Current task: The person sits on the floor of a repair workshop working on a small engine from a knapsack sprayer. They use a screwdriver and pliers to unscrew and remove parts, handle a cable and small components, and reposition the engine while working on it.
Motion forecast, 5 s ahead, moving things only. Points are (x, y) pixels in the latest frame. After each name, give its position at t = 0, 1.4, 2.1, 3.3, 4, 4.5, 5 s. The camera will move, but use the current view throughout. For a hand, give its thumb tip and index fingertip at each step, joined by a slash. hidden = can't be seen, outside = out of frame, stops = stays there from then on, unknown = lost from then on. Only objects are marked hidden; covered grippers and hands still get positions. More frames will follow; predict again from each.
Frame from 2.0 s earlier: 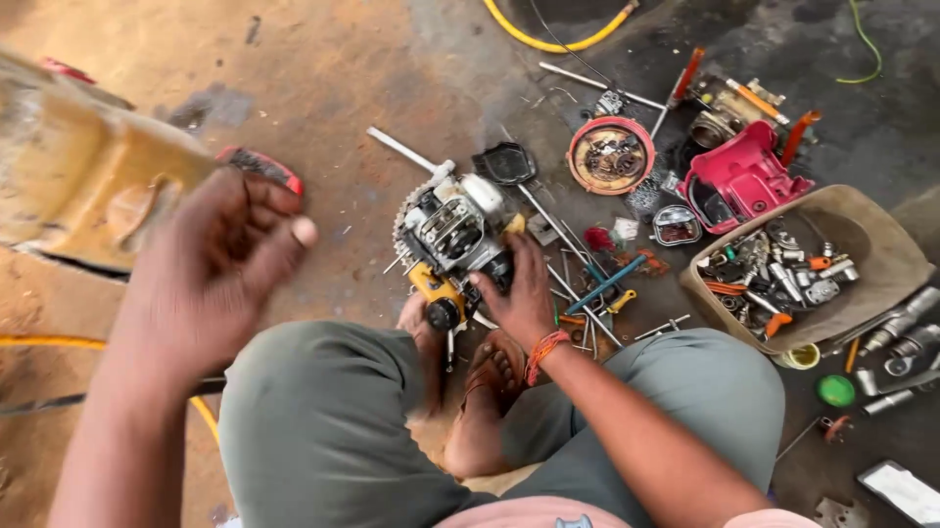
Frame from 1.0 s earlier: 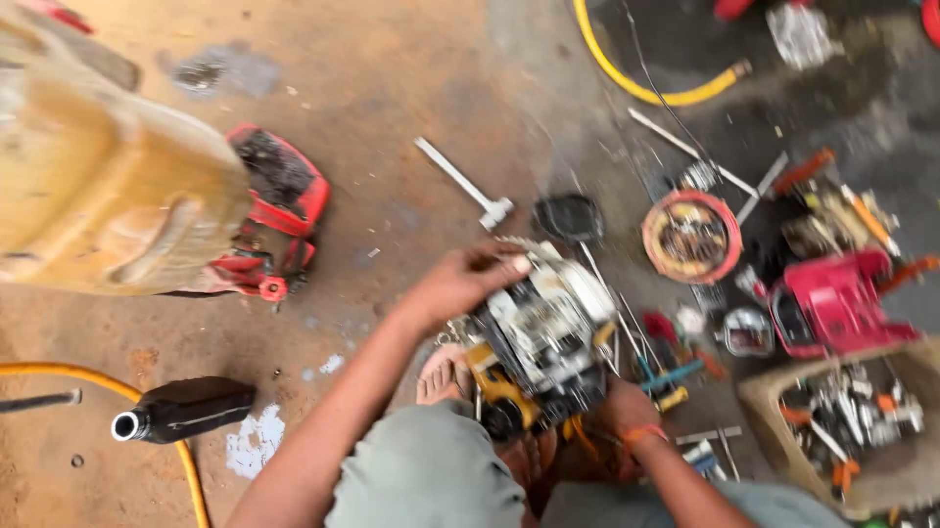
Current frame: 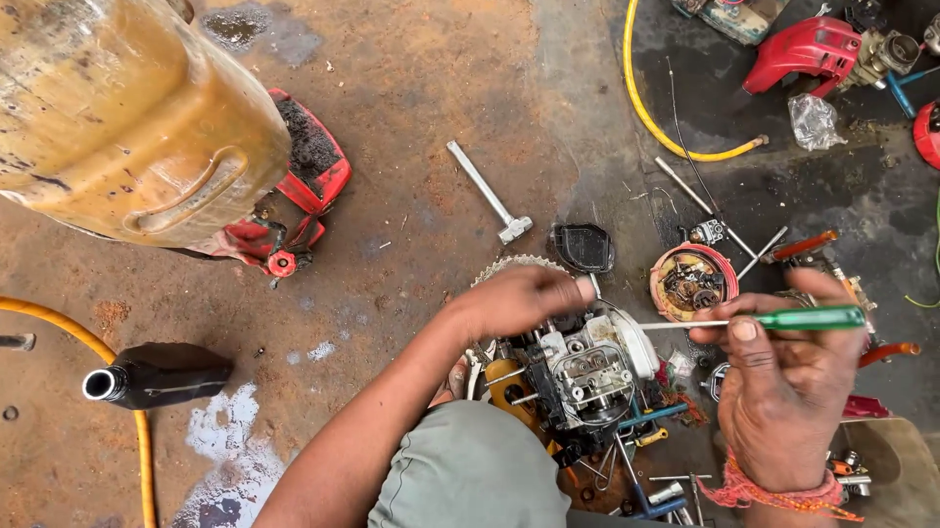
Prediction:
small sprayer engine: (579, 375) (565, 379) (565, 377) (563, 375) stops
green-handled screwdriver: (756, 321) (637, 334) (629, 332) (631, 332) (640, 327) (631, 334) (631, 334)
left hand: (590, 320)/(577, 303) (540, 310)/(543, 311) (546, 311)/(553, 314) (552, 310)/(554, 311) (554, 306)/(550, 309) (552, 306)/(543, 313) (553, 309)/(556, 313)
right hand: (746, 314)/(807, 288) (599, 349)/(607, 340) (600, 345)/(606, 338) (599, 344)/(608, 337) (602, 340)/(611, 332) (598, 344)/(608, 335) (597, 346)/(609, 334)

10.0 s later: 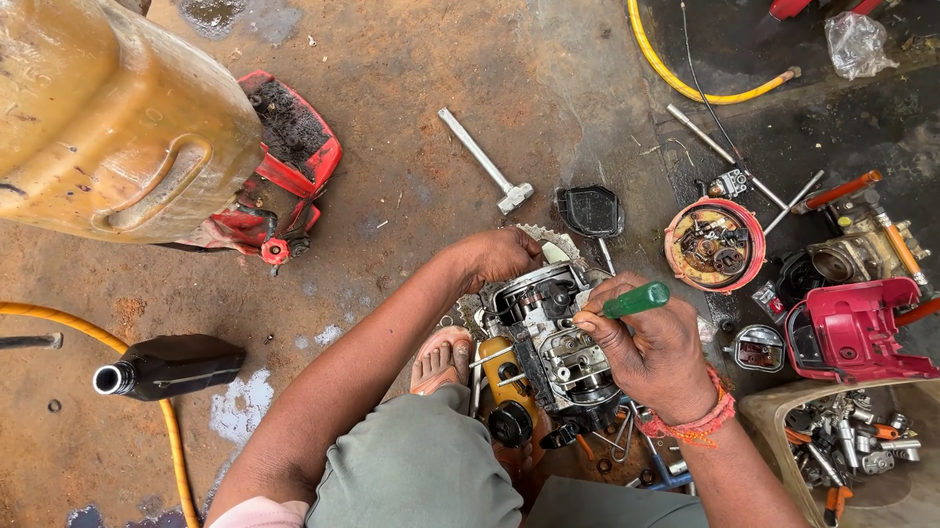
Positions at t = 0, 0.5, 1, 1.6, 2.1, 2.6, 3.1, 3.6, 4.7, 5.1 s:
small sprayer engine: (552, 352) (546, 348) (546, 348) (545, 332) (552, 334) (550, 329) (563, 341) (574, 336) (567, 340) (563, 332)
green-handled screwdriver: (609, 308) (665, 289) (629, 264) (741, 411) (720, 362) (623, 372) hidden hidden hidden hidden
orange-handled pliers: (583, 446) (583, 446) (583, 446) (583, 446) (583, 446) (583, 446) (562, 445) hidden outside (654, 494)
left hand: (539, 279)/(543, 283) (499, 217)/(493, 222) (558, 432)/(554, 334) (557, 439)/(567, 409) (551, 440)/(570, 420) (549, 434)/(574, 408) (556, 433)/(569, 413) (580, 435)/(564, 375) (657, 473)/(617, 395) (611, 399)/(599, 396)
right hand: (577, 321)/(590, 310) (613, 300)/(610, 300) (605, 289)/(596, 294) (710, 415)/(703, 399) (679, 376)/(672, 372) (626, 401)/(627, 394) (565, 417)/(564, 403) (647, 419)/(651, 414) (659, 419)/(690, 403) (631, 392)/(671, 373)

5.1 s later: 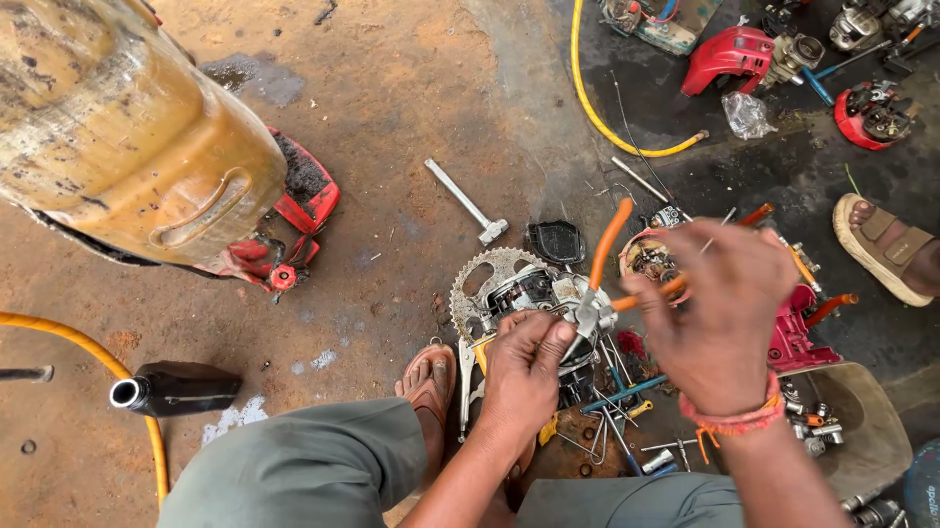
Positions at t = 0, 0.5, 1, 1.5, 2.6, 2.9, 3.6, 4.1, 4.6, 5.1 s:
orange-handled pliers: (609, 290) (615, 254) (554, 251) (536, 261) (544, 284) (534, 282) (557, 278) (554, 276) (553, 273) (553, 227)
left hand: (584, 335)/(575, 341) (574, 331)/(552, 304) (573, 376)/(527, 307) (570, 392)/(538, 325) (567, 389)/(547, 331) (565, 389)/(546, 331) (563, 389)/(546, 330) (562, 384)/(548, 328) (557, 374)/(547, 326) (554, 368)/(545, 323)
right hand: (597, 309)/(622, 296) (642, 248)/(634, 246) (577, 246)/(575, 262) (568, 280)/(564, 291) (584, 310)/(589, 316) (572, 313)/(578, 316) (590, 299)/(590, 306) (588, 292)/(592, 301) (574, 299)/(586, 305) (587, 240)/(580, 252)

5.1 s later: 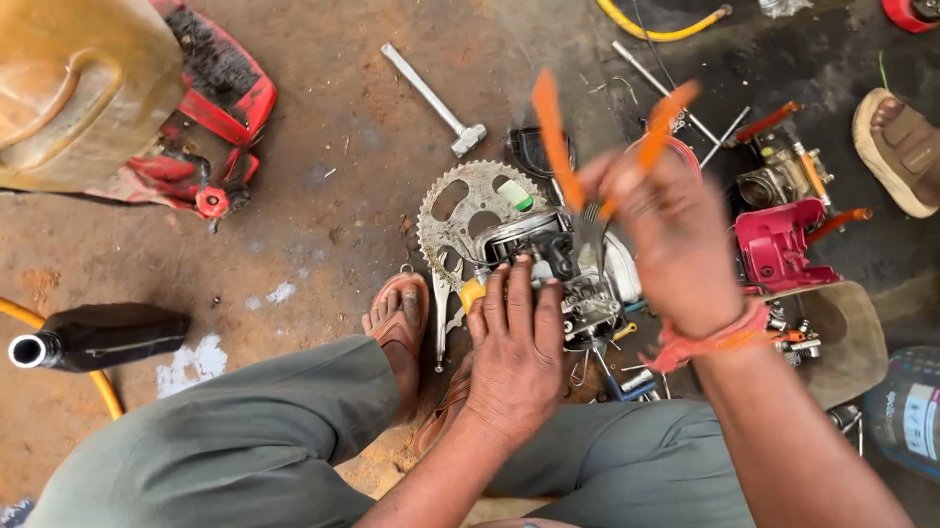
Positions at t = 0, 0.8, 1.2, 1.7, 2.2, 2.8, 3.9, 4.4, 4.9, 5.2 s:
small sprayer engine: (551, 282) (520, 269) (530, 268) (517, 266) (539, 270) (546, 277) (559, 284) (563, 277) (564, 276) (556, 283)
orange-handled pliers: (598, 183) (614, 289) (615, 290) (619, 292) (624, 295) (624, 295) (624, 295) (624, 295) (624, 295) hidden
small metal pin: hidden hidden (569, 299) (566, 296) (583, 307) (639, 361) (584, 315) (590, 325) hidden hidden
left hand: (560, 332)/(552, 280) (537, 295)/(469, 245) (555, 314)/(501, 255) (548, 321)/(501, 254) (557, 320)/(511, 255) (548, 326)/(528, 251) (556, 348)/(563, 309) (559, 345)/(562, 328) (548, 351)/(558, 347) (547, 351)/(557, 352)
right hand: (623, 187)/(607, 198) (616, 304)/(627, 287) (570, 309)/(581, 295) (572, 301)/(581, 298) (593, 318)/(604, 317) (649, 371)/(653, 362) (589, 323)/(593, 313) (593, 325)/(605, 320) (588, 335)/(600, 314) (578, 328)/(579, 302)

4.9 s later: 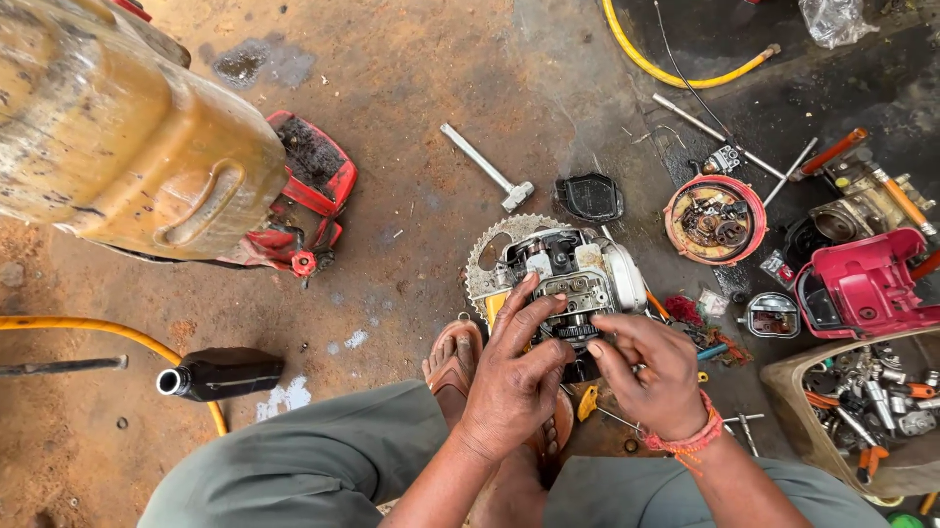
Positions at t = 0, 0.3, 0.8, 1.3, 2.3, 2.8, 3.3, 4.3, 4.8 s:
small sprayer engine: (567, 290) (561, 298) (558, 302) (555, 309) (554, 316) (552, 313) (552, 311) (563, 304) (567, 304)
left hand: (558, 360)/(563, 355) (558, 361)/(564, 360) (558, 365)/(565, 359) (558, 364)/(564, 359) (556, 363)/(558, 360) (556, 363)/(558, 358) (554, 362)/(559, 358) (564, 361)/(554, 341) (571, 360)/(557, 332)

